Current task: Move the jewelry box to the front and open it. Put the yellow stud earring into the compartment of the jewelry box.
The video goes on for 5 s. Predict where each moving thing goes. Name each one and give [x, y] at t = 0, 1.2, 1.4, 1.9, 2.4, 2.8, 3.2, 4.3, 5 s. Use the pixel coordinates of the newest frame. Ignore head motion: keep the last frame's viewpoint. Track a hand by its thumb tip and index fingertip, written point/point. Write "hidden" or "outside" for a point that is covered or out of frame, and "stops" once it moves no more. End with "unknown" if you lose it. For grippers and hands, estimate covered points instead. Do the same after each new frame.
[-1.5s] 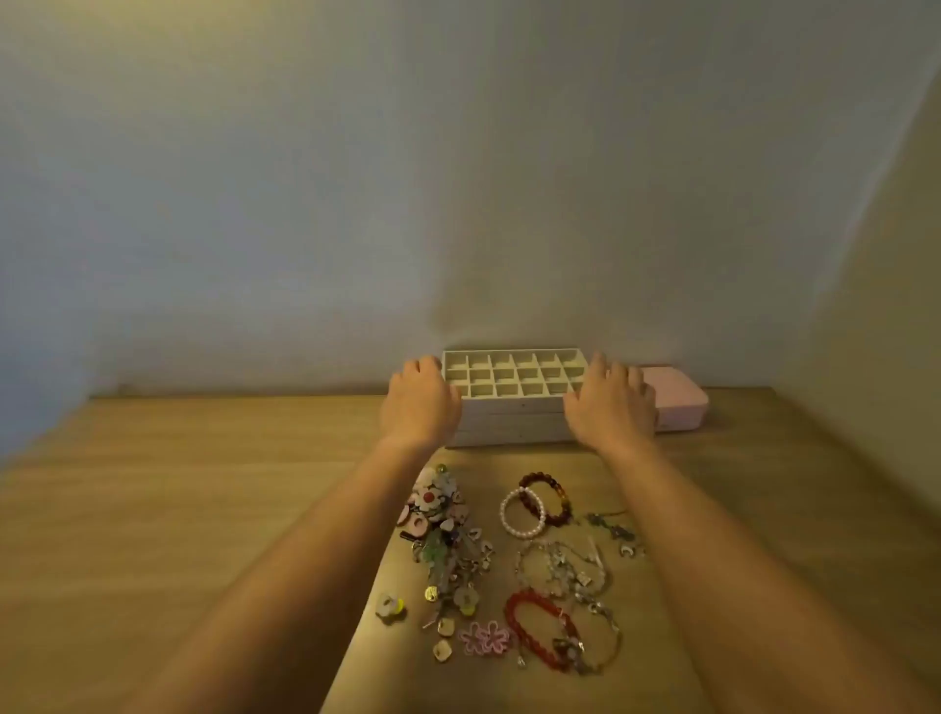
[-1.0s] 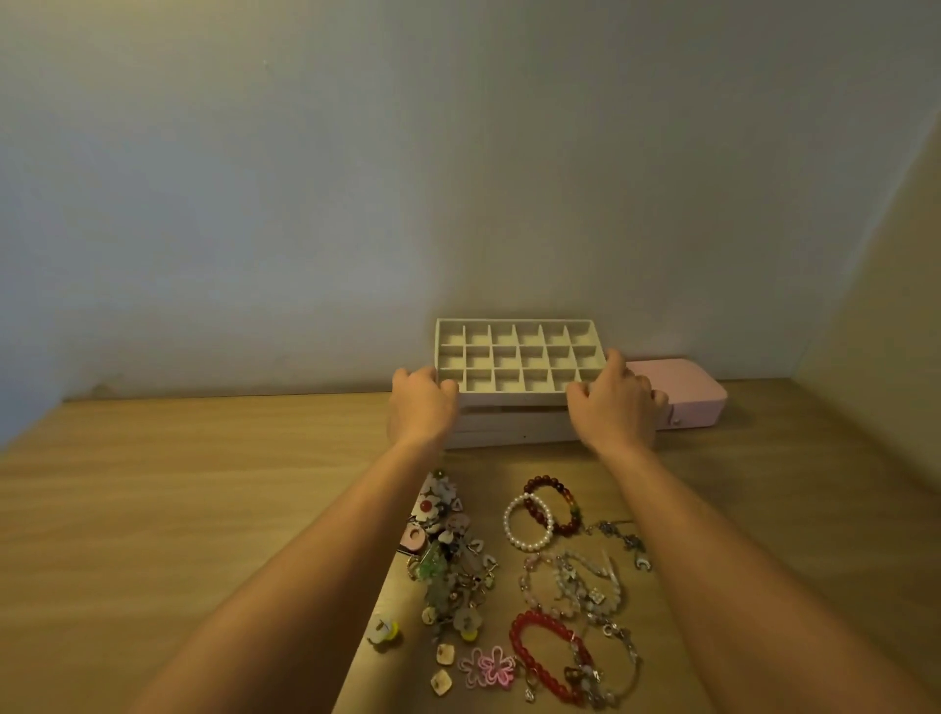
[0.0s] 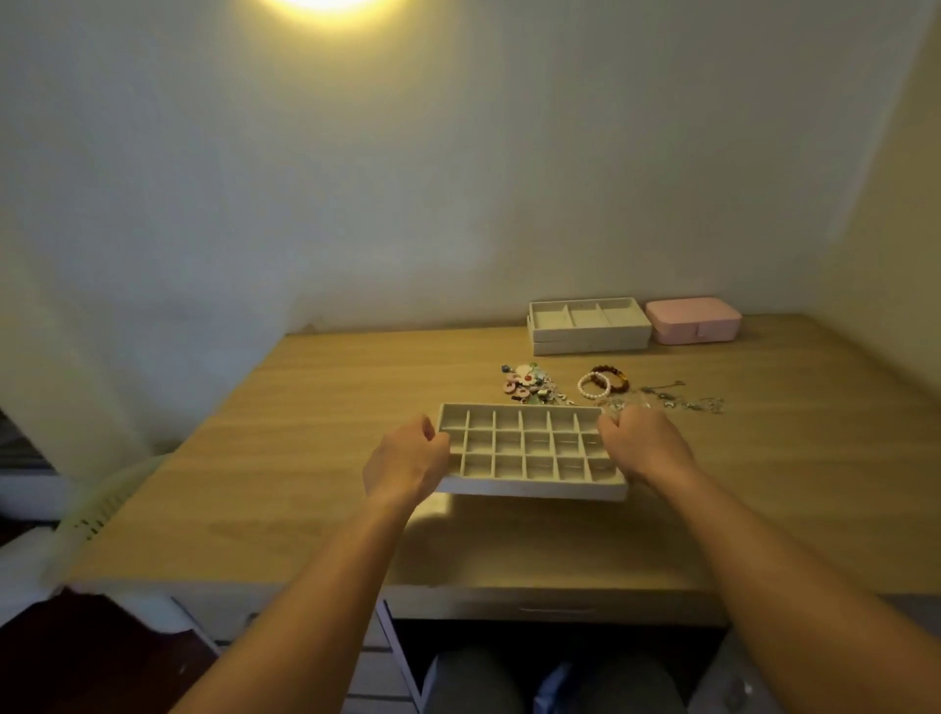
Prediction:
white compartment jewelry tray: [529, 448] [526, 505] stops
yellow flower stud earring: [513, 426] [513, 426] [516, 423] [515, 418] [509, 419] [509, 390] [505, 381] [444, 453] [448, 473]
left hand: [435, 432]/[432, 446] [497, 420]/[509, 418] [511, 424]/[517, 422] [515, 432]/[510, 415] [501, 419]/[507, 413] [511, 396]/[512, 382] [508, 389]/[506, 382] [442, 455]/[440, 454] [450, 467]/[447, 460]
right hand: [608, 415]/[616, 448] [529, 402]/[529, 412] [522, 418]/[520, 414] [517, 423]/[511, 404] [509, 426]/[503, 412] [511, 393]/[515, 378] [515, 393]/[508, 383] [452, 457]/[454, 451] [459, 474]/[459, 469]

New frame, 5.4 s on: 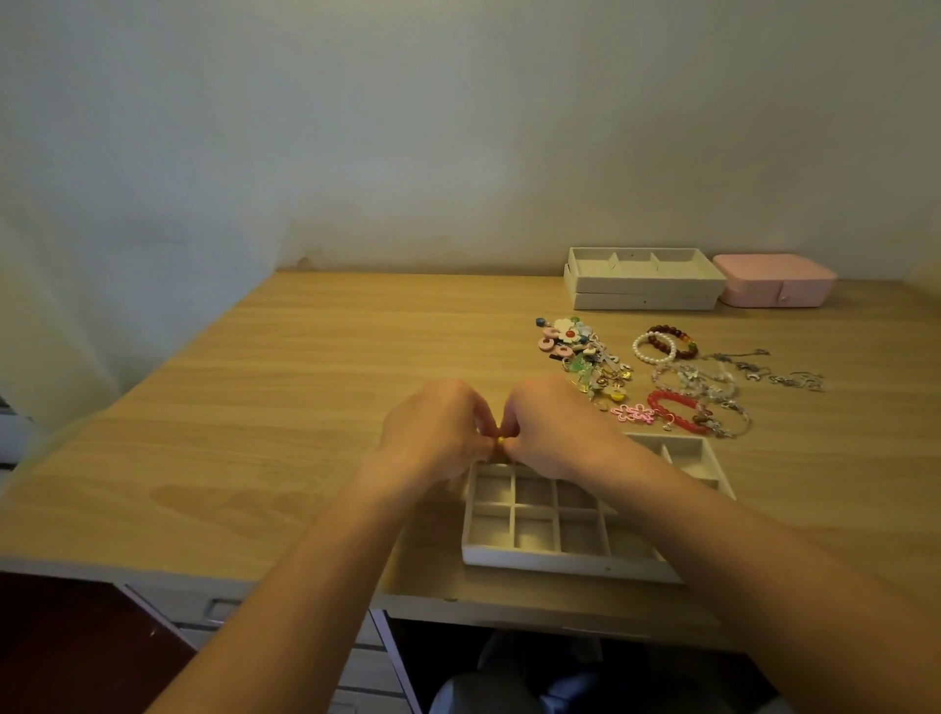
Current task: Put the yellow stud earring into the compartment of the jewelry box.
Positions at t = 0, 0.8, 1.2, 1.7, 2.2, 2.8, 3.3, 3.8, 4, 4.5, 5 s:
yellow flower stud earring: [500, 443] [534, 446] stops
yellow flower stud earring: [615, 393] [615, 393] [607, 386] [554, 365] [533, 390] [534, 434] [532, 446] stops
left hand: [498, 442]/[494, 435] [492, 409]/[503, 417] [520, 409]/[530, 416] [541, 365]/[541, 352] [529, 385]/[530, 379] [531, 435]/[527, 432] [528, 442]/[525, 439] [525, 437]/[527, 432] [516, 430]/[525, 429] [512, 421]/[524, 428] [540, 386]/[552, 395]
right hand: [503, 439]/[503, 438] [615, 391]/[606, 372] [603, 393]/[598, 382] [549, 360]/[544, 370] [533, 398]/[527, 389] [539, 424]/[529, 430] [553, 419]/[528, 435] [551, 417]/[527, 433] [551, 419]/[527, 435] [556, 410]/[541, 420] [623, 379]/[606, 386]

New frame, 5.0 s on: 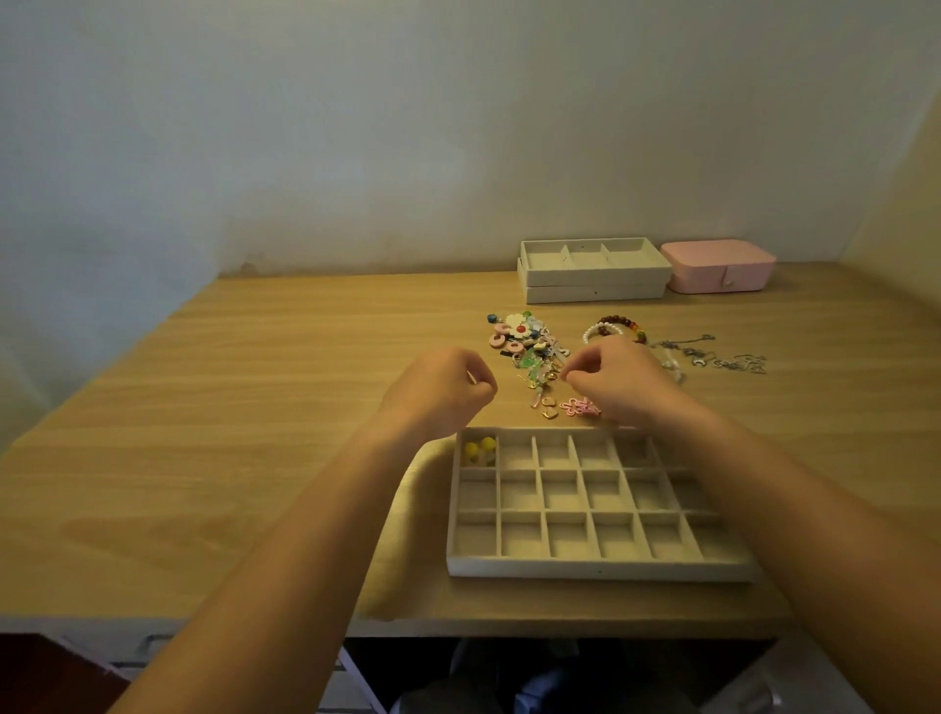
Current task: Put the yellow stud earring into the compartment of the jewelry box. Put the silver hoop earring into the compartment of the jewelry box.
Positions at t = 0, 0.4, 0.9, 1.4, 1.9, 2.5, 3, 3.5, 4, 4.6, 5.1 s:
silver hoop earring: hidden hidden [556, 353] [547, 336] [552, 332] [561, 328] [556, 323] [550, 319] [518, 354] [523, 435] [514, 452]
left hand: [485, 384]/[498, 393] [515, 358]/[513, 346] [517, 361]/[517, 358] [543, 335]/[542, 336] [553, 336]/[554, 337] [557, 333]/[552, 323] [550, 336]/[565, 314] [537, 319]/[557, 312] [520, 357]/[517, 348] [484, 425]/[487, 413] [490, 427]/[493, 423]
right hand: [571, 373]/[554, 381] [570, 343]/[562, 341] [559, 352]/[550, 349] [549, 344]/[538, 325] [558, 330]/[545, 323] [566, 330]/[548, 332] [559, 330]/[551, 338] [555, 327]/[551, 327] [511, 358]/[511, 360] [520, 430]/[522, 433] [512, 446]/[506, 451]

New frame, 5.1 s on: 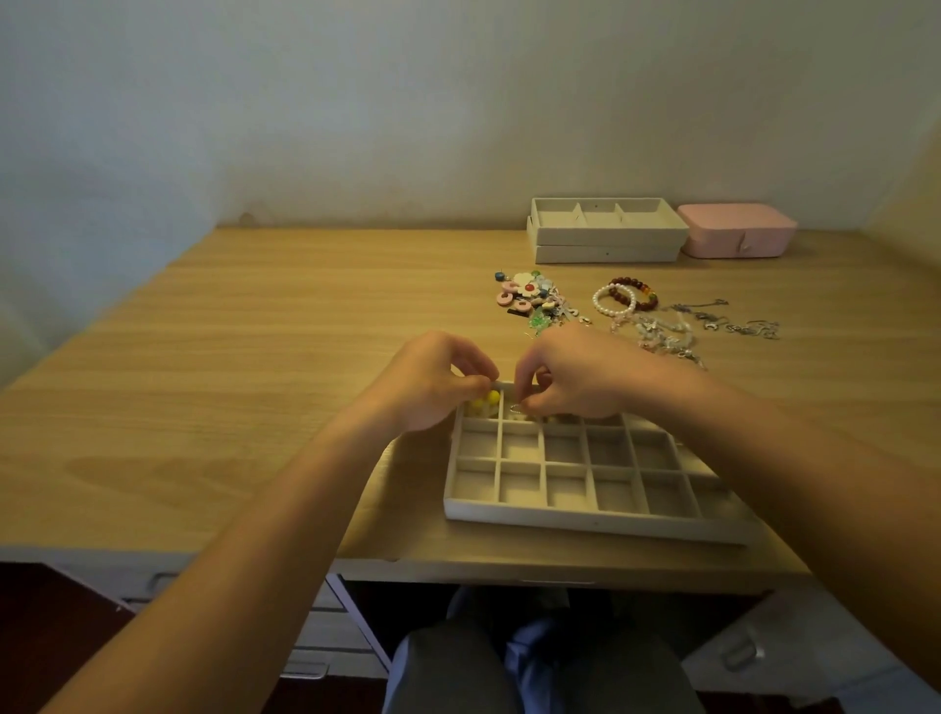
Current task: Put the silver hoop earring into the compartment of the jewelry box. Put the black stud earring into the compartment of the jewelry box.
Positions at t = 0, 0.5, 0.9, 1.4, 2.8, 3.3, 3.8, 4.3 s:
silver hoop earring: hidden hidden hidden hidden [573, 335] [573, 335] [570, 332] [581, 286]
left hand: [494, 382]/[497, 379] [493, 375]/[497, 376] [481, 374]/[523, 388] [487, 380]/[523, 397] [529, 319]/[541, 314] [529, 305]/[538, 301] [534, 309]/[547, 302] [561, 289]/[562, 282]
right hand: [516, 401]/[510, 406] [512, 398]/[509, 401] [533, 384]/[514, 393] [528, 389]/[509, 402] [603, 308]/[591, 301] [563, 325]/[557, 323] [570, 326]/[561, 330] [584, 288]/[574, 288]

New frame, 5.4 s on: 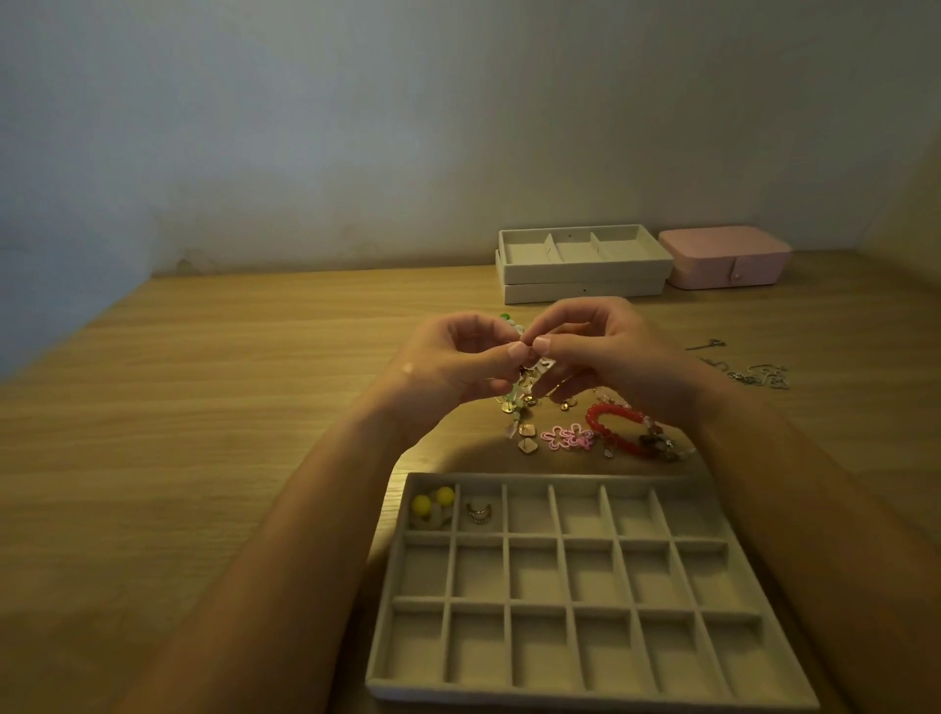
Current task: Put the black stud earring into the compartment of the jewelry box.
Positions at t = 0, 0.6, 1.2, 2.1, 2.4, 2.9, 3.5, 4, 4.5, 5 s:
silver hoop earring: [531, 350] [491, 359] [487, 489] [476, 512] [471, 510] [480, 511] stops
black stud earring with gold back: [528, 430] [528, 430] [528, 430] [528, 430] [528, 430] [528, 430] [528, 430] [528, 430] [528, 430] [535, 395]
left hand: [527, 356]/[523, 348] [473, 360]/[486, 349] [438, 429]/[446, 423] [461, 459]/[465, 453] [465, 461]/[466, 458] [476, 478]/[481, 470] [496, 496]/[493, 480] [471, 430]/[489, 431] [522, 422]/[530, 414] [533, 396]/[532, 403]
right hand: [537, 343]/[524, 344] [500, 358]/[490, 355] [483, 479]/[483, 484] [471, 503]/[461, 509] [471, 507]/[459, 511] [486, 471]/[474, 487] [501, 488]/[475, 514] [551, 391]/[531, 407] [542, 408]/[533, 404] [541, 386]/[531, 391]

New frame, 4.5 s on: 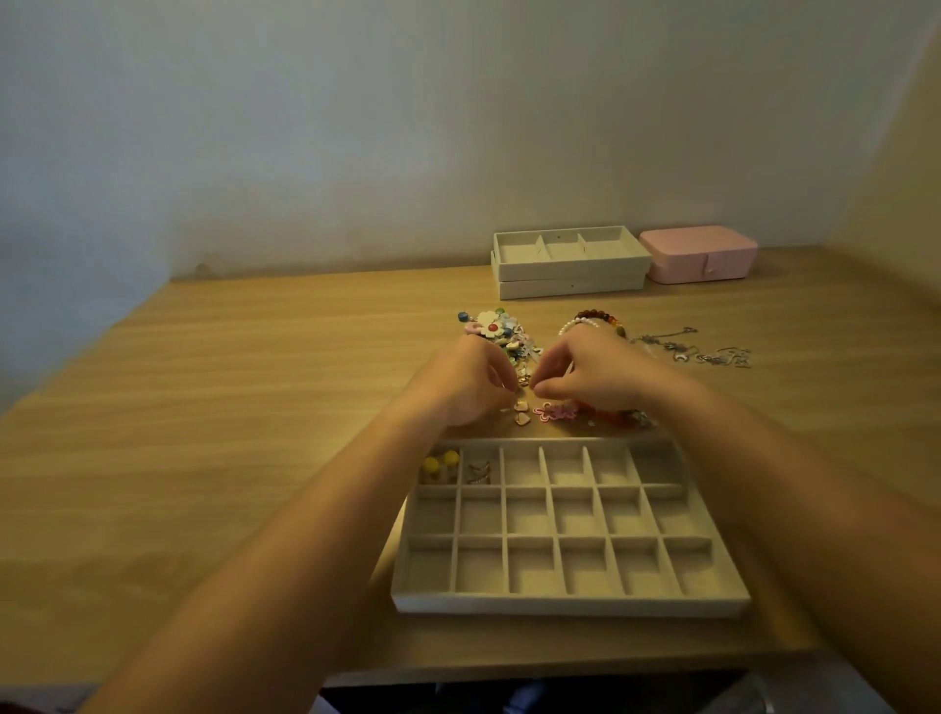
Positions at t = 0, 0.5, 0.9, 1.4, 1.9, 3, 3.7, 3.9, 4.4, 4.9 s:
black stud earring with gold back: [522, 405] [525, 374] [524, 368] [527, 356] [516, 372] [517, 463] [513, 472] stops
left hand: [515, 399]/[521, 390] [524, 375]/[523, 381] [520, 357]/[530, 372] [521, 358]/[515, 339] [514, 381]/[504, 355] [495, 430]/[497, 420] [482, 428]/[513, 439] [490, 441]/[524, 452] [479, 403]/[513, 408] [500, 385]/[524, 386]
right hand: [532, 386]/[524, 384] [531, 367]/[522, 371] [525, 364]/[524, 358] [528, 357]/[519, 343] [517, 370]/[506, 360] [512, 455]/[508, 446] [519, 441]/[511, 440] [532, 417]/[523, 415] [540, 390]/[523, 392] [510, 405]/[505, 404]

